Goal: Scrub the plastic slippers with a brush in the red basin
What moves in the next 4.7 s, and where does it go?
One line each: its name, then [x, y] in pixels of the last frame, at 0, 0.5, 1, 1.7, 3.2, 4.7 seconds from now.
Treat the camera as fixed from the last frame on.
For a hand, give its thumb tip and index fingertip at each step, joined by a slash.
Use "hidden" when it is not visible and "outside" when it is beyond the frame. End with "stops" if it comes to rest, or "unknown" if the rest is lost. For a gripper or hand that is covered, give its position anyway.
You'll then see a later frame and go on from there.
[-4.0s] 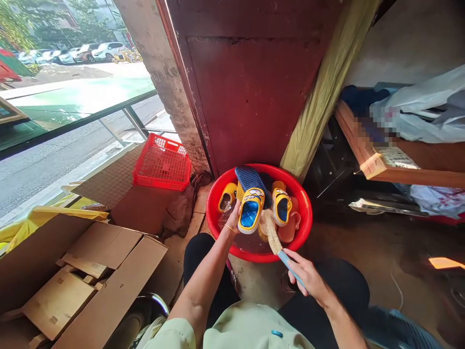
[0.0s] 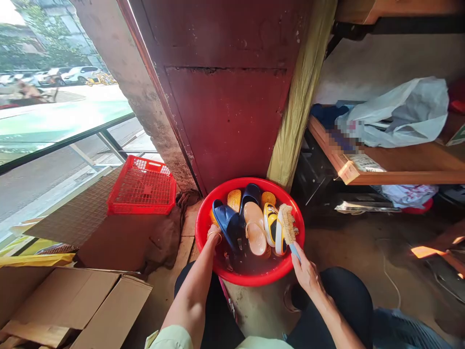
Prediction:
scrub brush with blue handle: [289, 233] [238, 230] [246, 230] [260, 231] [241, 211] [257, 227]
small yellow clog: hidden [216, 212] [222, 215] [232, 221] [245, 214] [249, 216]
right hand: [294, 256]/[293, 242] [250, 252]/[246, 238] [257, 248]/[252, 240] [269, 257]/[267, 241] [265, 231]/[259, 217] [254, 235]/[250, 232]

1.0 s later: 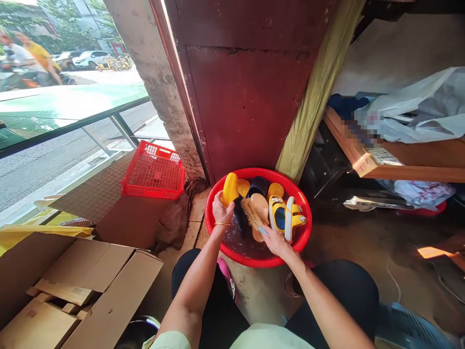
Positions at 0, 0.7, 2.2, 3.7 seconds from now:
scrub brush with blue handle: [254, 217] [269, 217] [251, 198] [266, 214]
small yellow clog: [233, 200] [244, 203] [251, 201] [254, 203]
right hand: [264, 234]/[260, 227] [278, 241]/[275, 228] [274, 218]/[268, 205] [263, 222]/[259, 219]

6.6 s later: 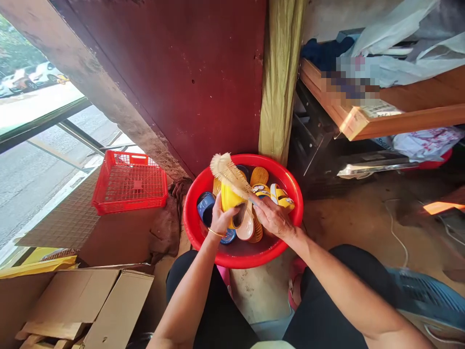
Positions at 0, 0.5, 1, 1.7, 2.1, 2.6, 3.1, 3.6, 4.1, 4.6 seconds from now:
scrub brush with blue handle: [235, 180] [236, 183] [247, 172] [251, 170] [239, 183] [246, 194] [231, 208] [232, 215] [246, 212] [234, 201]
small yellow clog: [231, 194] [233, 196] [236, 191] [242, 208] [245, 215] stops
navy blue slide slipper: [212, 213] [212, 213] [212, 213] [212, 213] [212, 213] [221, 220] [205, 210] [213, 210] [211, 210] [217, 212]
right hand: [259, 207]/[252, 193] [263, 205]/[254, 194] [262, 203]/[255, 191] [260, 201]/[256, 184] [255, 209]/[249, 194] [264, 212]/[254, 199] [254, 226]/[246, 214] [239, 229]/[233, 217] [269, 225]/[260, 218] [266, 216]/[257, 205]

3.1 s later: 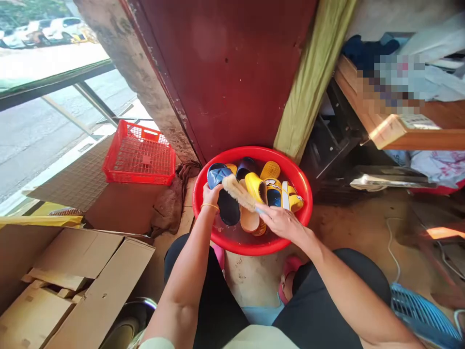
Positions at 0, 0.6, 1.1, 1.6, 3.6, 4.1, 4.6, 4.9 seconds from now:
scrub brush with blue handle: [242, 196] [242, 203] [257, 202] [246, 190] [302, 194] [277, 182] [269, 181] [267, 176]
navy blue slide slipper: [224, 192] [235, 192] [230, 192] [235, 196] [285, 182] stops
beige slipper: [249, 215] hidden hidden hidden [226, 206] [231, 207] [236, 208] [236, 208]
left hand: [223, 183]/[216, 180] [235, 187]/[227, 179] [227, 179]/[222, 177] [225, 180]/[230, 181] [227, 187]/[221, 185] unknown
right hand: [263, 217]/[255, 204] [248, 217]/[242, 205] [280, 218]/[270, 209] [277, 209]/[268, 197] [319, 212]/[307, 206] [296, 204]/[287, 193] [287, 202]/[279, 192] [284, 199]/[279, 186]

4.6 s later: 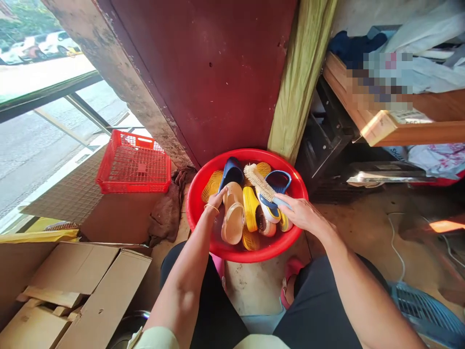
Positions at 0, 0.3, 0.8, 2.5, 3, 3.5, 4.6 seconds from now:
scrub brush with blue handle: [262, 185] [259, 180] [263, 176] [252, 199] [254, 206] [257, 205] [227, 211]
navy blue slide slipper: [232, 175] [234, 171] [221, 174] [262, 191] stops
small yellow clog with teal strap: [212, 185] [212, 185] [212, 185] [212, 185] [215, 179] [218, 173] hidden
beige slipper: [232, 213] [232, 213] [232, 213] [222, 204] [215, 210] stops
left hand: [228, 188]/[226, 198] [224, 184]/[224, 179] [209, 187]/[209, 182] [251, 209]/[245, 211] unknown
right hand: [281, 206]/[272, 195] [278, 203]/[272, 190] [276, 199]/[269, 186] [271, 222]/[265, 212] [268, 227]/[264, 217] [271, 227]/[263, 216] [229, 219]/[228, 215]

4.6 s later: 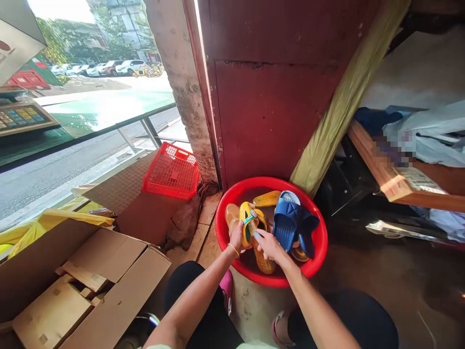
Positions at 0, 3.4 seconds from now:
scrub brush with blue handle: [254, 231] [265, 229]
right hand: [257, 238]/[254, 234] [274, 262]/[267, 244]

